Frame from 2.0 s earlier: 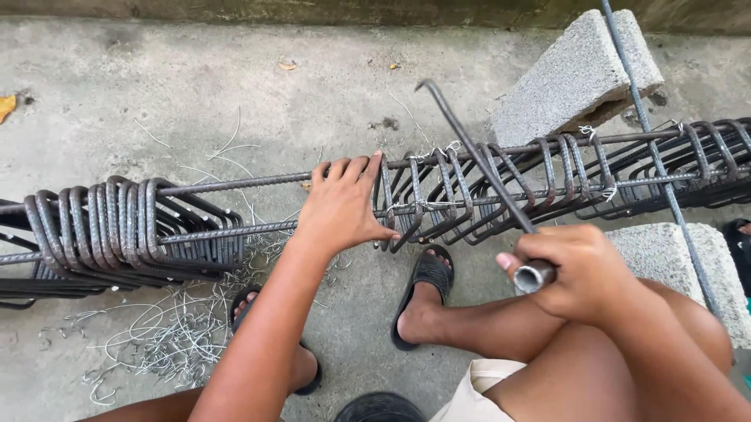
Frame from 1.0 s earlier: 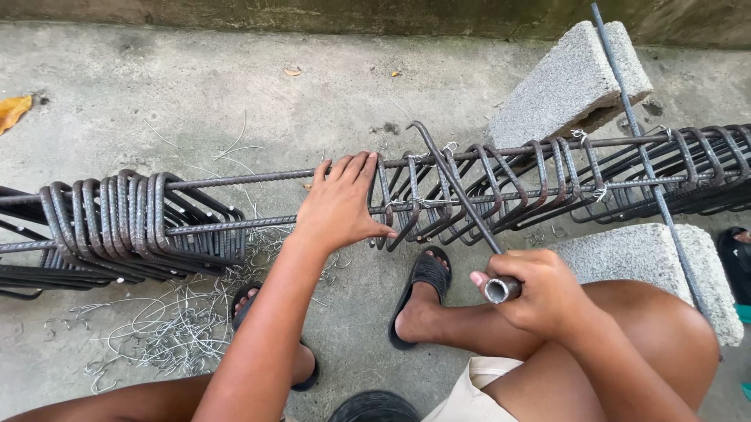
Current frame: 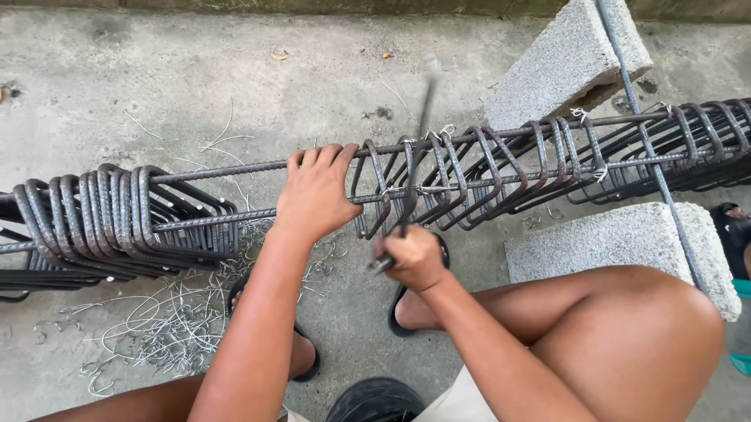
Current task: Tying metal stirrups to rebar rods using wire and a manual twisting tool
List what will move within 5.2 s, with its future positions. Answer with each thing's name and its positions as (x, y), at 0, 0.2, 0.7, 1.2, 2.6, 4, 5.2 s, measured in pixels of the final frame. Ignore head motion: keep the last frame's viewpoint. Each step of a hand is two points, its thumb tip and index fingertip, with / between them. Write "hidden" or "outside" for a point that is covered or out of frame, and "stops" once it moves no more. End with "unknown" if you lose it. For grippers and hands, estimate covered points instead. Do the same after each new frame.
T-handled metal hook twisting tool: (414, 176) (362, 188) (404, 167) (448, 154) (392, 181) (389, 170) (415, 155)
left hand: (364, 204)/(350, 148) (355, 204)/(350, 150) (349, 204)/(359, 150) (351, 203)/(360, 151) (364, 219)/(361, 147) (342, 197)/(365, 138) (377, 215)/(366, 137)
right hand: (379, 242)/(390, 251) (359, 250)/(375, 265) (386, 230)/(398, 245) (398, 216)/(406, 233) (366, 250)/(383, 263) (395, 237)/(393, 229) (404, 235)/(403, 226)

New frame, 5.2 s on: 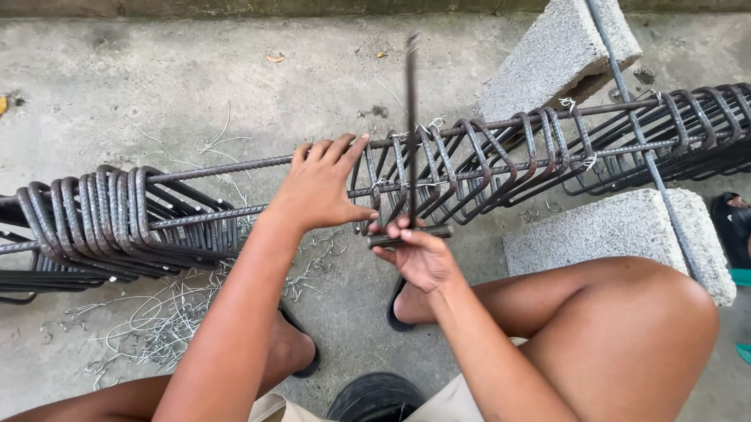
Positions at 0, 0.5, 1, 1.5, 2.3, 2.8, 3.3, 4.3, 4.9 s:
T-handled metal hook twisting tool: (412, 152) (616, 79) (493, 84) (412, 87) (468, 75) (441, 50) (403, 167) (264, 259) (301, 251)
folded piece of silver tie wire: hidden hidden hidden hidden hidden (327, 223) (285, 239) (266, 248) (289, 236)
left hand: (374, 213)/(363, 136) (383, 213)/(368, 136) (362, 189)/(350, 140) (407, 333)/(401, 340) (339, 228)/(339, 231) (331, 223)/(328, 222) (291, 241)/(286, 233) (275, 244)/(272, 246) (297, 234)/(295, 238)
right hand: (402, 233)/(401, 224) (583, 185)/(567, 171) unknown

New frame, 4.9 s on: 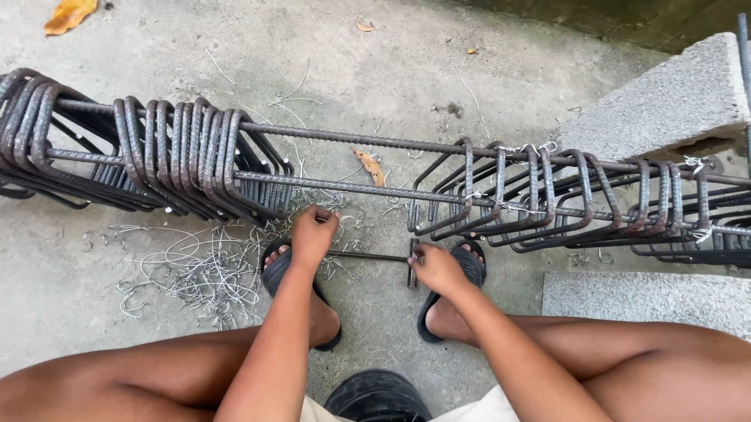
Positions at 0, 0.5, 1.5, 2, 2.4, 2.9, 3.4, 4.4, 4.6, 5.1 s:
T-handled metal hook twisting tool: (373, 257) (382, 279) stops
folded piece of silver tie wire: (327, 217) (363, 227) (355, 239) (368, 235) (383, 230) (389, 217) (393, 220) (372, 215) (365, 227) (392, 225)
left hand: (336, 218)/(333, 221) (356, 226)/(351, 230) (350, 206)/(357, 236) (366, 214)/(369, 240) (384, 225)/(392, 224) (387, 227)/(397, 225) (374, 205)/(388, 214) (357, 191)/(375, 203) (358, 197)/(373, 212) (373, 206)/(393, 206)
right hand: (409, 263)/(412, 255) (381, 225)/(372, 224) (356, 254)/(361, 272) (375, 239)/(366, 257) (387, 226)/(378, 249) (400, 212)/(396, 241) (408, 201)/(408, 229) (374, 226)/(376, 245) (364, 253)/(368, 257) (409, 212)/(392, 221)

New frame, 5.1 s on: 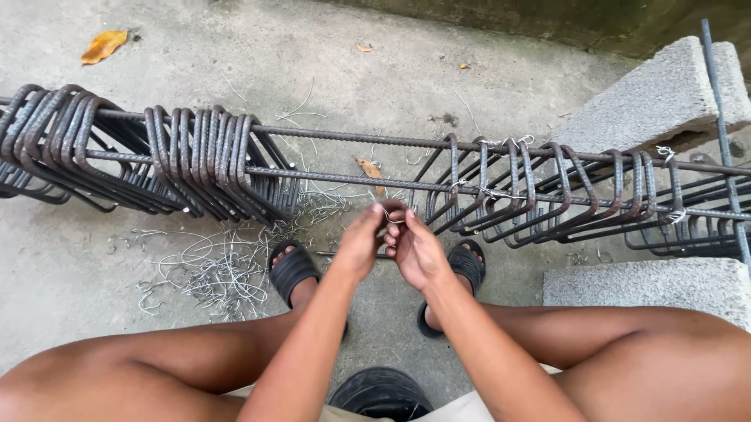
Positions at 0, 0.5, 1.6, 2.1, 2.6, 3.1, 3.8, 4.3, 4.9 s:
folded piece of silver tie wire: (393, 220) (379, 249) (409, 210) (455, 210) (462, 190) (459, 280) (440, 235) (459, 195) (499, 174)
left hand: (375, 203)/(395, 204) (375, 257)/(380, 260) (393, 191)/(362, 227) (434, 204)/(400, 253) (444, 178)/(440, 218) (437, 281)/(416, 319) (427, 236)/(418, 260) (436, 199)/(437, 234) (488, 178)/(460, 192)
right hand: (410, 208)/(393, 216) (386, 244)/(383, 234) (440, 224)/(434, 244) (482, 226)/(500, 244) (485, 207)/(505, 220) (489, 284)/(514, 291) (457, 237)/(490, 252) (490, 205)/(472, 184) (518, 168)/(542, 194)

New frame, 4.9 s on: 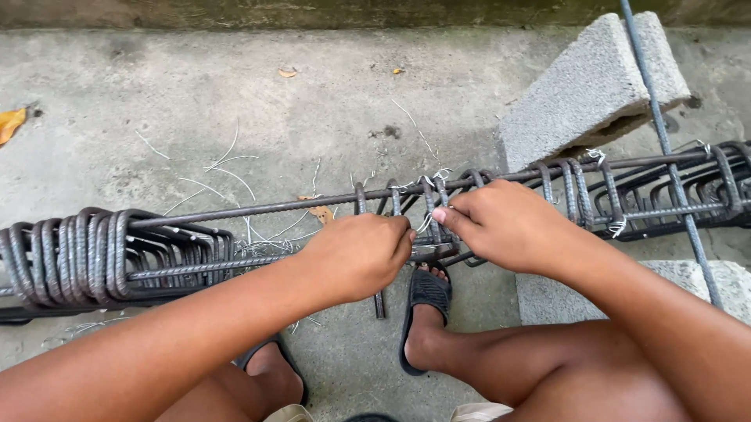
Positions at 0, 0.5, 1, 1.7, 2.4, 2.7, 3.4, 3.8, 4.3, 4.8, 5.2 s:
folded piece of silver tie wire: (424, 224) (423, 207) (410, 207) (393, 250) (415, 188) (411, 199) (412, 193) (423, 249) (416, 287) (405, 299) (419, 307)
left hand: (410, 236)/(387, 249) (407, 226)/(389, 232) (395, 207)/(378, 221) (381, 265)/(369, 277) (377, 206)/(390, 178) (378, 191)/(394, 192) (357, 140)/(397, 161) (374, 184)/(407, 226) (386, 211)/(388, 256) (367, 228)/(355, 278) (373, 238)/(379, 283)
right hand: (443, 215)/(477, 236) (441, 203)/(464, 231) (430, 204)/(448, 215) (414, 332)/(414, 292) (448, 203)/(469, 234) (442, 195)/(455, 232) (508, 129)/(481, 225) (494, 151)/(516, 257) (485, 216)/(496, 279) (471, 230)/(483, 289) (464, 229)/(487, 293)

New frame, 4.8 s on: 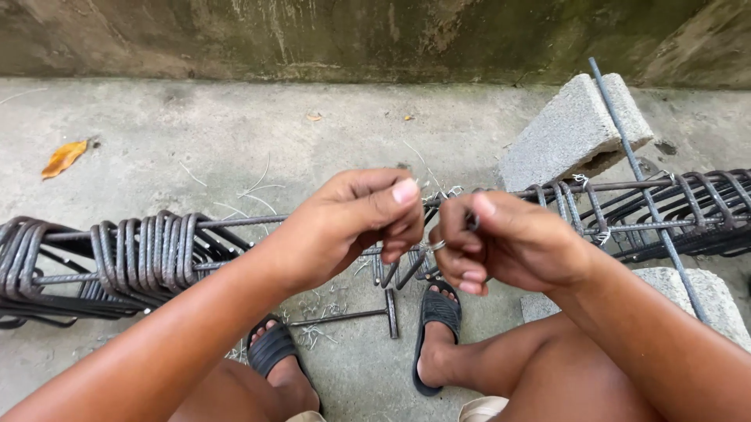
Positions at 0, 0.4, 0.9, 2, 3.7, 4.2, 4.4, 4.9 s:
T-handled metal hook twisting tool: (343, 316) (343, 316) (343, 316) (339, 326) hidden (461, 273) (441, 279) (426, 291)
folded piece of silver tie wire: (432, 246) (440, 257) (351, 195) (378, 202) (379, 192) stops
left hand: (410, 188)/(397, 228) (410, 201)/(411, 239) (346, 199)/(339, 193) (372, 205)/(367, 206) (372, 185)/(376, 184) (376, 184)/(377, 184) stops
right hand: (477, 197)/(486, 246) (472, 200)/(489, 254) (434, 372)/(446, 367) (385, 319)/(392, 303) unknown

